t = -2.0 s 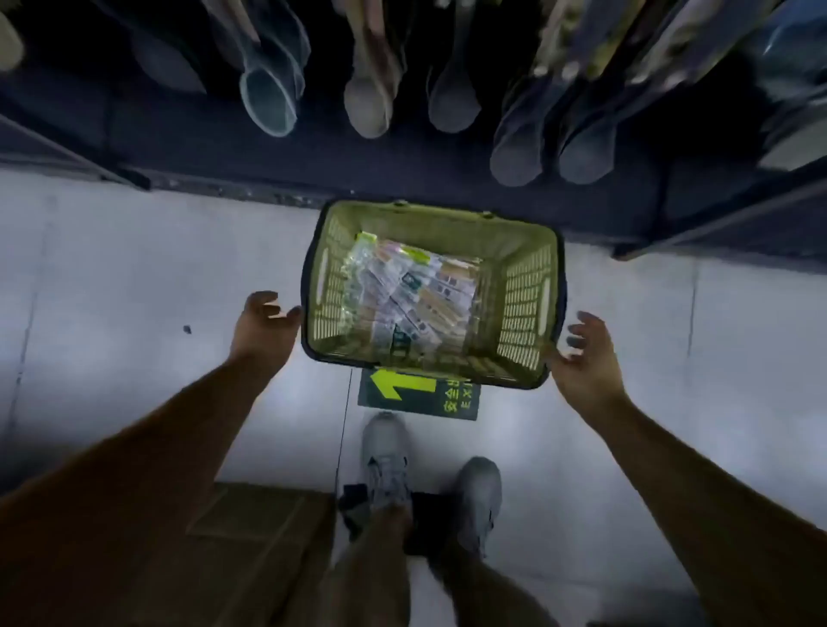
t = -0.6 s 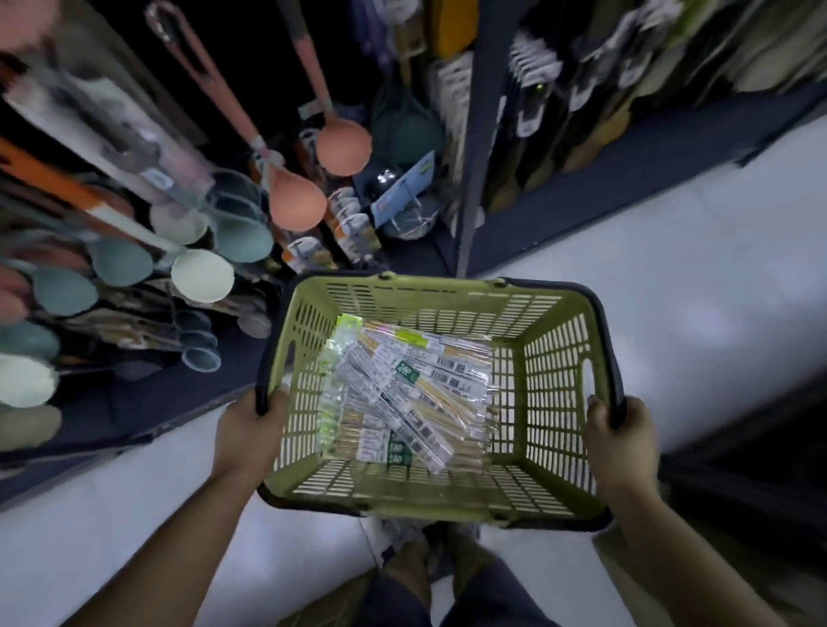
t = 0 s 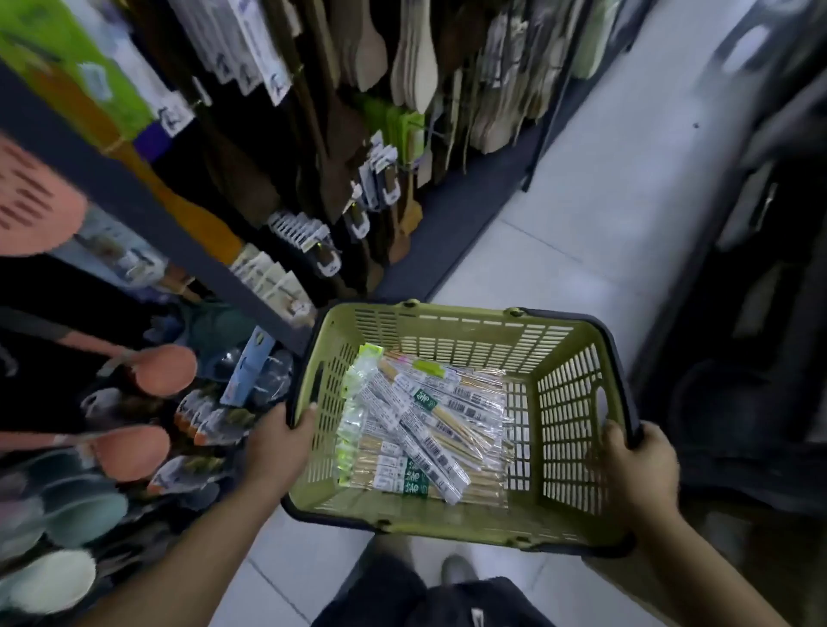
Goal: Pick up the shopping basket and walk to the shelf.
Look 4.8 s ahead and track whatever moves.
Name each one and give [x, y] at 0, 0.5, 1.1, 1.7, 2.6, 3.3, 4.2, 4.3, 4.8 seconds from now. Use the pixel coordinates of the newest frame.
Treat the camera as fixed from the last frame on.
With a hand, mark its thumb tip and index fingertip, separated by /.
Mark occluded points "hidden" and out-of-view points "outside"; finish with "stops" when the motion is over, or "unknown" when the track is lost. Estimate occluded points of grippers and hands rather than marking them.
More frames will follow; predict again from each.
green plastic shopping basket: [459, 427] [550, 266] [658, 130] [719, 24] outside outside outside outside outside
left hand: [312, 404]/[310, 422] [427, 225]/[419, 239] [547, 99]/[527, 117] [619, 9]/[608, 22] outside outside outside outside outside
right hand: [613, 423]/[612, 433] [690, 315]/[684, 328] [777, 171]/[773, 184] [818, 64]/[814, 77] outside outside outside outside outside

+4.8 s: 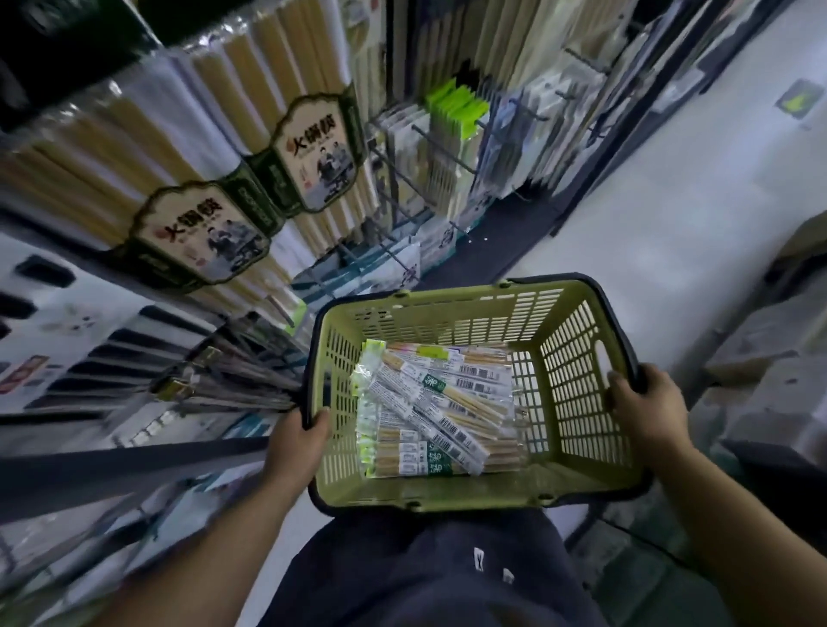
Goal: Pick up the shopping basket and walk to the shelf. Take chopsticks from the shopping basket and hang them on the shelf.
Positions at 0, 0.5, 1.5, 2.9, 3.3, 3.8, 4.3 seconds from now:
green plastic shopping basket: [472, 394] [457, 365] [439, 395] stops
bunch of slim white chopstick packs: hidden hidden [425, 416] [411, 412] [413, 408] [418, 408] [405, 426]
left hand: [326, 408]/[329, 421] [337, 421]/[348, 441] [383, 443]/[389, 455] [381, 442]/[390, 453] [383, 441]/[390, 451] [385, 442]/[389, 449] [395, 418]/[399, 419]
right hand: [617, 369]/[617, 375] [547, 287]/[554, 297] [478, 341]/[486, 346] [420, 421]/[413, 399] [423, 409]/[413, 398] [429, 410]/[424, 401] [412, 428]/[417, 425]

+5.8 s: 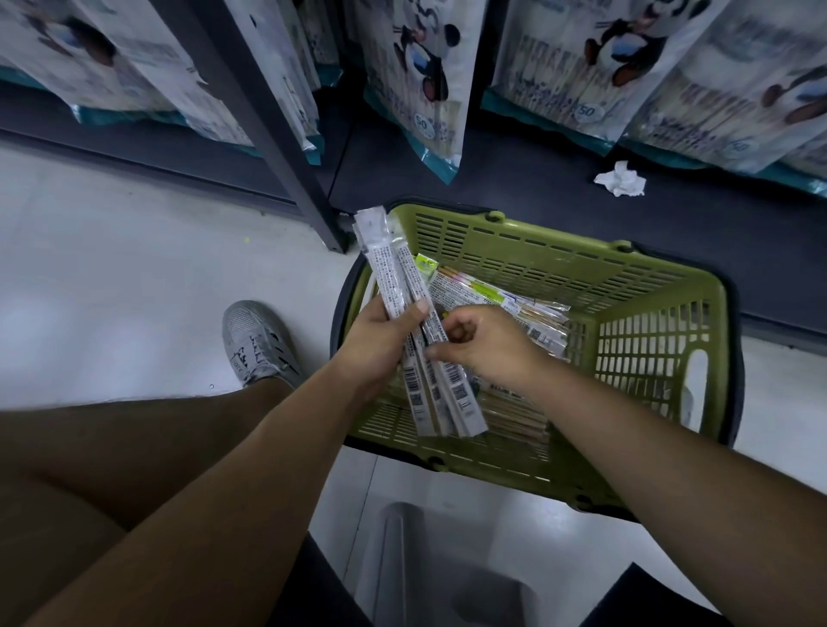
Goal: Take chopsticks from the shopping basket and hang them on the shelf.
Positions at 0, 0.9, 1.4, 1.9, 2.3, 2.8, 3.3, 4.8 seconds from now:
bunch of slim white chopstick packs: [419, 326] [407, 328] [414, 326] [390, 319] [383, 318] [383, 315] [423, 299] hidden
slim white chopstick pack: hidden hidden hidden hidden hidden [485, 356] [480, 268] hidden
left hand: [422, 306]/[427, 303] [414, 312]/[416, 304] [422, 309]/[428, 302] [409, 285]/[413, 288] [406, 287]/[403, 286] [407, 288]/[401, 291] [450, 267]/[452, 259] unknown
right hand: [423, 354]/[439, 345] [476, 329]/[482, 320] [459, 321]/[461, 315] [456, 311]/[444, 296] [463, 365]/[478, 328] [467, 353]/[477, 341] [467, 291]/[478, 268] unknown

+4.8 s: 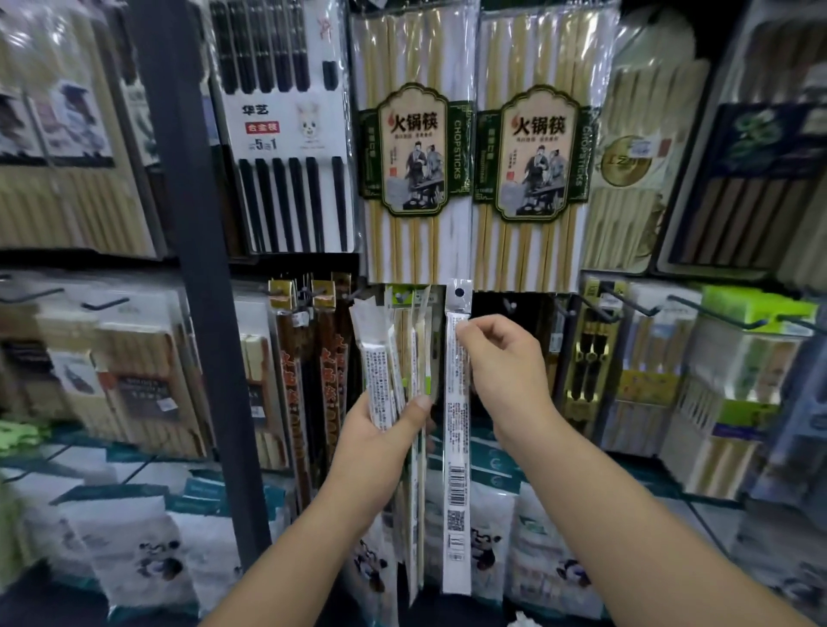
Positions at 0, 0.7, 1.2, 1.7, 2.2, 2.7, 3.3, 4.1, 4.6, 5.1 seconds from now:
slim white chopstick pack: hidden hidden [435, 443] [457, 440] [456, 429] [451, 417] hidden hidden hidden hidden
slim white chopstick pack: hidden hidden hidden hidden [414, 447] [421, 447] [451, 431] hidden hidden hidden
slim white chopstick pack: hidden hidden hidden hidden hidden hidden hidden [435, 423] [463, 432] [450, 407]
left hand: [428, 394]/[413, 378] [426, 396]/[424, 391] [438, 391]/[445, 384] [418, 391]/[409, 377] [431, 398]/[403, 391] [432, 397]/[417, 384] [424, 383]/[412, 370] [457, 404]/[441, 372] [426, 384]/[426, 377] [448, 394]/[436, 378]
right hand: [460, 323]/[455, 334] [464, 314]/[455, 335] [457, 322]/[439, 330] [459, 320]/[452, 325] [466, 310]/[455, 332] [465, 319]/[462, 340] [464, 310]/[450, 332] [425, 326]/[426, 335] [466, 309]/[451, 323] [471, 318]/[468, 336]

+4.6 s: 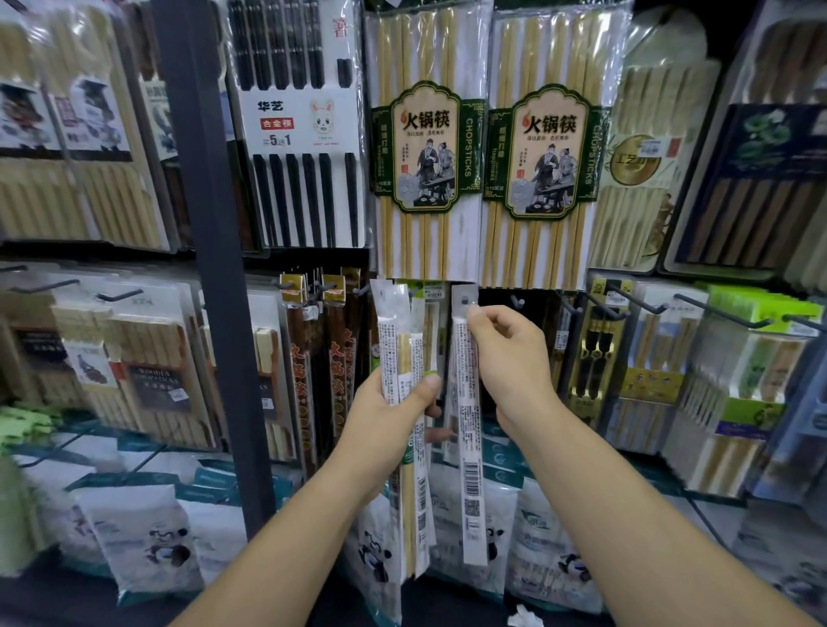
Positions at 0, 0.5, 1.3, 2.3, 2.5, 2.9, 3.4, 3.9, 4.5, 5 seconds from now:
slim white chopstick pack: [470, 424] [458, 400] hidden hidden hidden hidden hidden hidden hidden hidden
slim white chopstick pack: hidden [432, 439] [457, 425] [452, 416] [461, 417] [461, 419] [461, 392] hidden hidden hidden
slim white chopstick pack: hidden hidden hidden hidden hidden [415, 424] [441, 428] [457, 420] [459, 394] [459, 394]
left hand: [434, 377]/[435, 370] [457, 386]/[444, 372] [426, 371]/[438, 366] [431, 379]/[438, 371] [422, 379]/[431, 376] [425, 376]/[445, 404] [447, 386]/[456, 390] [434, 375]/[442, 378] [432, 373]/[439, 368] [434, 370]/[443, 353]
right hand: [475, 304]/[460, 318] [480, 313]/[476, 330] [471, 305]/[460, 330] [472, 308]/[461, 332] [470, 302]/[459, 327] [470, 306]/[470, 331] [455, 320]/[448, 330] [477, 301]/[466, 319] [471, 318]/[467, 327] [455, 312]/[443, 335]

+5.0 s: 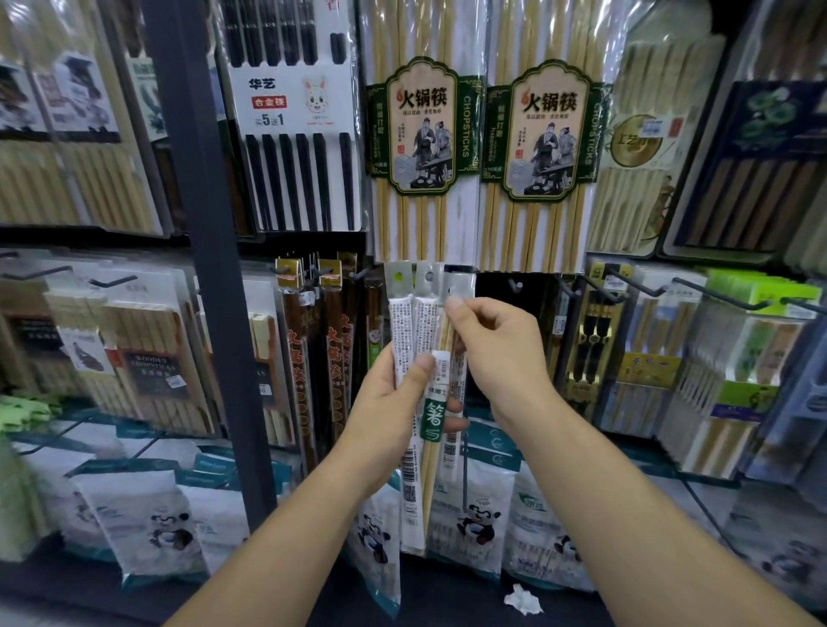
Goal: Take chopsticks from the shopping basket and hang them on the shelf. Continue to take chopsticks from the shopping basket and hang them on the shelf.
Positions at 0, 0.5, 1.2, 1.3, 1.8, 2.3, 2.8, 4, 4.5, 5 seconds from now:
bunch of slim white chopstick packs: [410, 407] [392, 402] [420, 400] [422, 400] hidden hidden hidden hidden hidden hidden
slim chopstick pack with green label: [437, 411] [450, 411] [456, 383] hidden hidden hidden hidden hidden hidden hidden
slim white chopstick pack: [423, 394] [405, 395] [437, 400] [440, 400] [457, 394] [454, 386] hidden hidden hidden hidden
slim chopstick pack with green label: hidden hidden hidden hidden [404, 407] [414, 424] [460, 398] [459, 363] [455, 364] hidden
left hand: [431, 354]/[440, 337] [405, 354]/[413, 356] [449, 357]/[458, 344] [447, 356]/[459, 343] [433, 353]/[425, 359] [451, 349]/[460, 353] [448, 360]/[448, 364] [448, 344]/[445, 335] [401, 479]/[402, 480] outside
right hand: [452, 296]/[440, 319] [467, 287]/[462, 317] [464, 294]/[453, 305] [471, 292]/[458, 310] [473, 295]/[467, 319] [454, 299]/[439, 309] [467, 288]/[462, 310] [460, 317]/[468, 331] [444, 498]/[451, 507] outside

